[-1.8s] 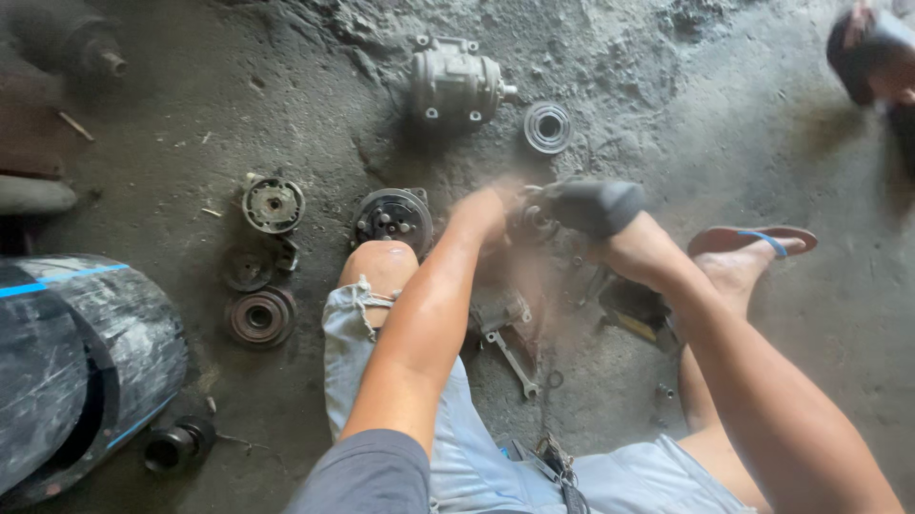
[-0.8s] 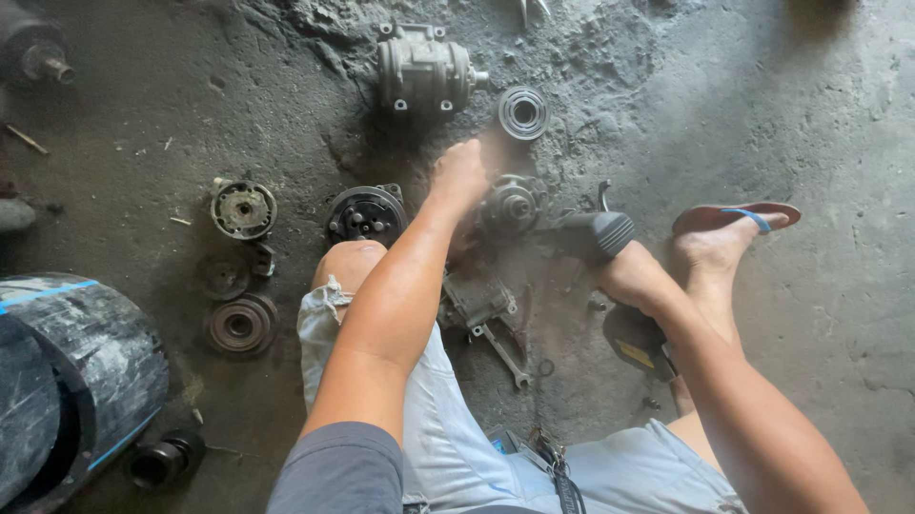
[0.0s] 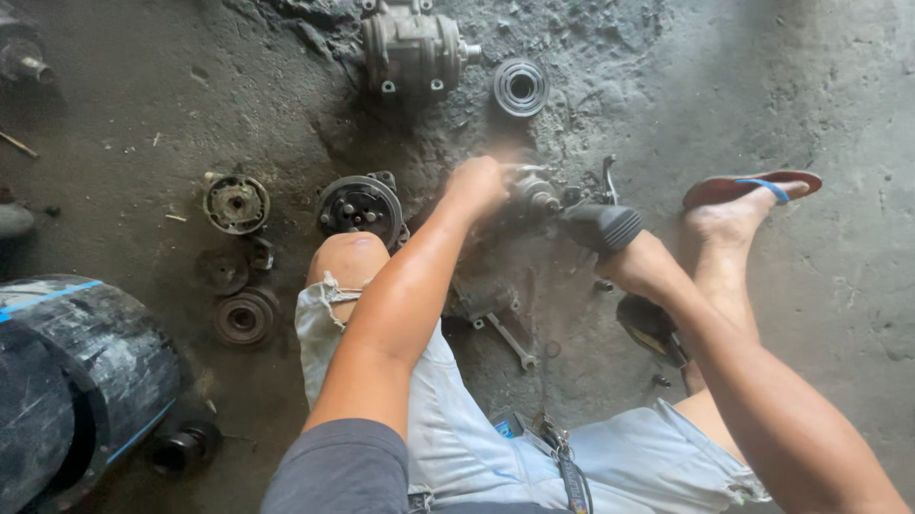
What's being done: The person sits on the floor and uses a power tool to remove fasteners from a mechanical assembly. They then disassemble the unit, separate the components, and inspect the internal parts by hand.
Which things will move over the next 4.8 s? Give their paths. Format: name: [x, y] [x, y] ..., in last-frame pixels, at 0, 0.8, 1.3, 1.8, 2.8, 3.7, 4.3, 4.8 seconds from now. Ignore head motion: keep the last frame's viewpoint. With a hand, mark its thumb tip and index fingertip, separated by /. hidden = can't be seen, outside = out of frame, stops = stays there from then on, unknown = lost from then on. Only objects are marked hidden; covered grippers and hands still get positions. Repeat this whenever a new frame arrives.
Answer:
black cordless impact wrench: [608, 246] [591, 264] [585, 255] [589, 251] [547, 253] [541, 247] [523, 231] [519, 238]
grey compressor with round nose: [526, 197] [510, 187] [509, 188] [510, 190] [507, 188] [506, 186] stops
left hand: [500, 192]/[514, 177] [489, 176]/[491, 165] [499, 167]/[490, 163] [499, 167]/[494, 162] [487, 181]/[489, 164] [488, 178]/[486, 165] [486, 175]/[485, 163] [486, 184]/[481, 161]
right hand: [598, 262]/[589, 229] [584, 286]/[567, 237] [566, 280]/[553, 221] [565, 252]/[549, 222] [505, 267]/[500, 229] [513, 280]/[505, 235] [494, 256]/[509, 245] [500, 255]/[524, 249]

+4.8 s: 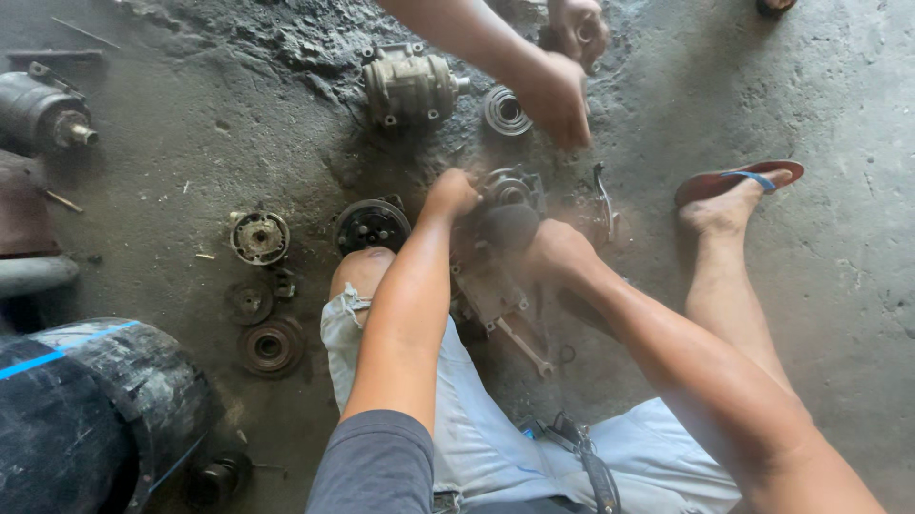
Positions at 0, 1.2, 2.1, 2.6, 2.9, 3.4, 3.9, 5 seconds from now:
black cordless impact wrench: [522, 243] [572, 331] [563, 324] stops
left hand: [487, 198]/[480, 178] [496, 227]/[487, 208] [494, 170]/[481, 162] [494, 123]/[495, 133] [495, 129]/[500, 139] [489, 122]/[493, 136] [503, 133]/[502, 146] [511, 106]/[500, 93]
right hand: [505, 255]/[527, 250] [595, 330]/[591, 307] [546, 213]/[555, 201] [559, 192]/[555, 187] [540, 195]/[538, 187] [541, 193]/[543, 181] [533, 170]/[541, 166] [567, 116]/[560, 122]

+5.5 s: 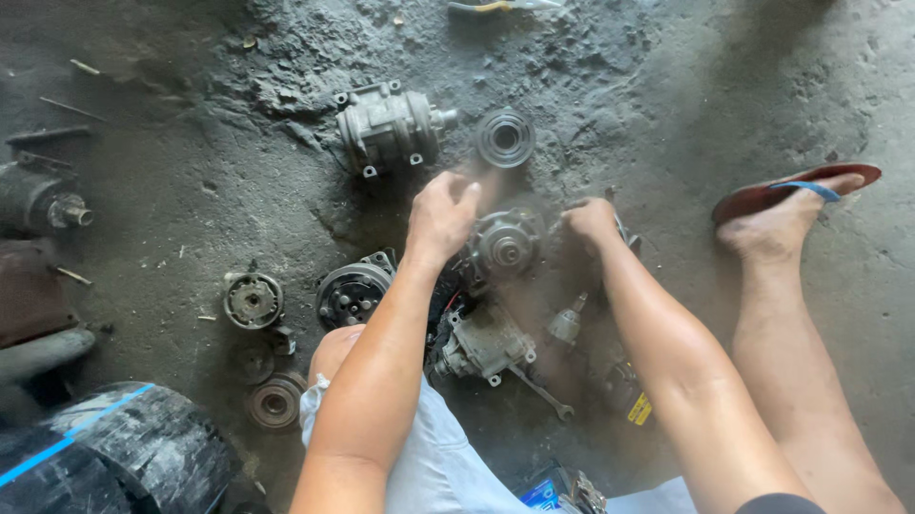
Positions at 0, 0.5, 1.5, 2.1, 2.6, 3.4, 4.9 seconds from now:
grey compressor with round nose: [505, 247] [505, 247] [524, 238] [543, 223] [578, 172] [612, 107] [612, 107]
left hand: [476, 185]/[462, 178] [483, 198]/[468, 189] [547, 217]/[505, 205] [557, 178]/[530, 186] [638, 148]/[593, 132] [657, 165]/[625, 100] [491, 368]/[472, 354]
right hand: [557, 210]/[559, 205] [586, 204]/[590, 191] [706, 361]/[701, 332] [700, 368]/[693, 330] [707, 365]/[700, 332] [702, 352]/[694, 321] [675, 380]/[671, 359]

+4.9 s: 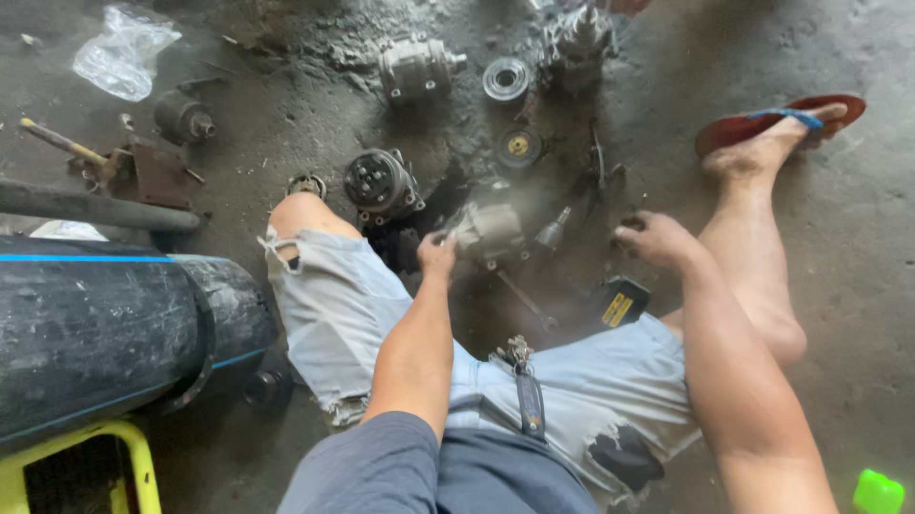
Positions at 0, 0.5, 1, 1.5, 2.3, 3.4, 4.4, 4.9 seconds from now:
pale aluminium compressor with mounting lugs: [488, 231] [508, 214] [508, 211] [508, 218] [516, 235] [524, 239] [503, 235] [508, 206]
left hand: [460, 220]/[450, 216] [495, 218]/[478, 199] [499, 206]/[494, 197] [493, 231]/[491, 200] [508, 267]/[505, 243] [547, 220]/[530, 184] [499, 255]/[512, 229] [508, 200]/[494, 184]
right hand: [607, 228]/[614, 223] [619, 239]/[633, 228] [625, 230]/[637, 220] [628, 230]/[641, 221] [633, 236]/[649, 225] [624, 231]/[639, 221] [617, 234]/[636, 220] [616, 234]/[638, 218]

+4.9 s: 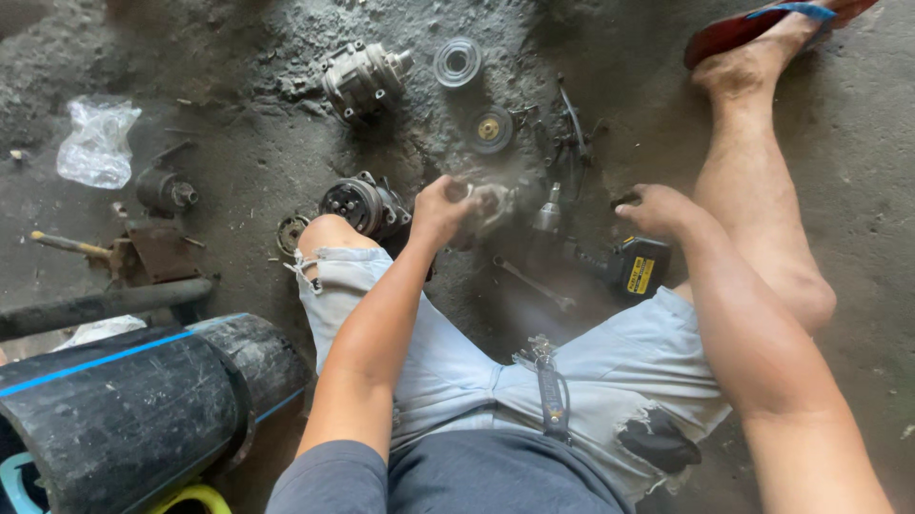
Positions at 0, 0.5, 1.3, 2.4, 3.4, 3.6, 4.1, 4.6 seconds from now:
pale aluminium compressor with mounting lugs: [480, 210] [482, 207] [473, 210] [437, 217] [463, 201] stops
dark round clutch plate: hidden hidden [283, 286] [251, 283] [536, 195] [523, 175] [494, 174] [492, 171]
left hand: [480, 202]/[463, 187] [483, 195]/[468, 171] [475, 205]/[451, 178] [267, 263]/[246, 274] [440, 163]/[425, 184] [430, 167]/[419, 187] stops
right hand: [605, 206]/[628, 180] [605, 210]/[628, 185] [546, 202]/[550, 174] [463, 193]/[475, 173] [520, 175]/[533, 171] [515, 165]/[525, 151] [487, 174]/[491, 147] [478, 174]/[485, 151]

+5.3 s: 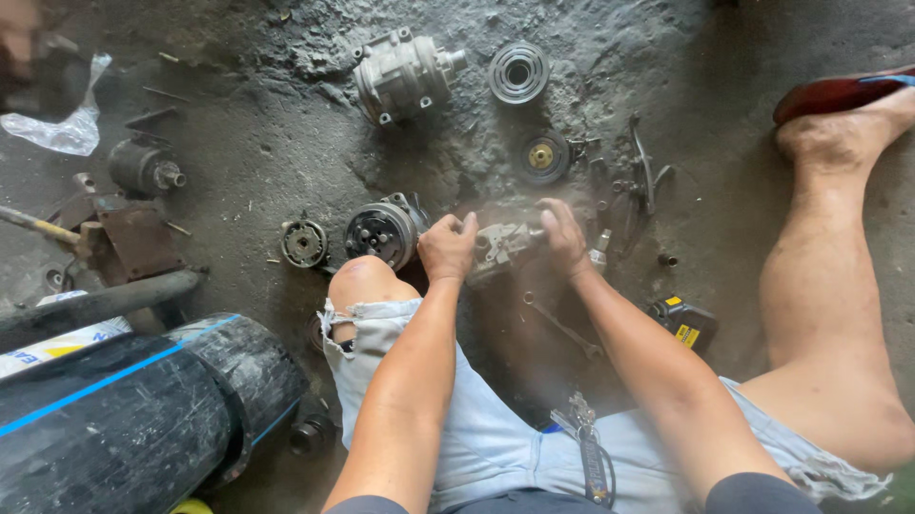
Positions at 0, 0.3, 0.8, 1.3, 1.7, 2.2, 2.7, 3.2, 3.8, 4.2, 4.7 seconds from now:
pale aluminium compressor with mounting lugs: [503, 246] [502, 241] [503, 255] [509, 269] [526, 265] [516, 235] [505, 239] [554, 289] [542, 267] stops
dark round clutch plate: [550, 226] [547, 213] [622, 237] [714, 285] [716, 281] [700, 280] [705, 294] stops
left hand: [474, 215]/[464, 233] [471, 213]/[462, 228] [478, 224]/[464, 240] [487, 250]/[458, 242] [517, 278]/[515, 262] [518, 285]/[523, 279] [511, 281]/[515, 274] [554, 343]/[581, 277] [553, 310]/[520, 225] [563, 309]/[506, 228] [550, 274]/[505, 219]
right hand: [542, 204]/[534, 190] [537, 190]/[533, 180] [620, 211]/[608, 211] [700, 266]/[718, 267] [697, 255]/[727, 239] [680, 255]/[700, 242] [624, 264]/[633, 251] [656, 265]/[666, 252] [598, 289]/[596, 262] [583, 301]/[576, 272] [595, 300]/[573, 265]

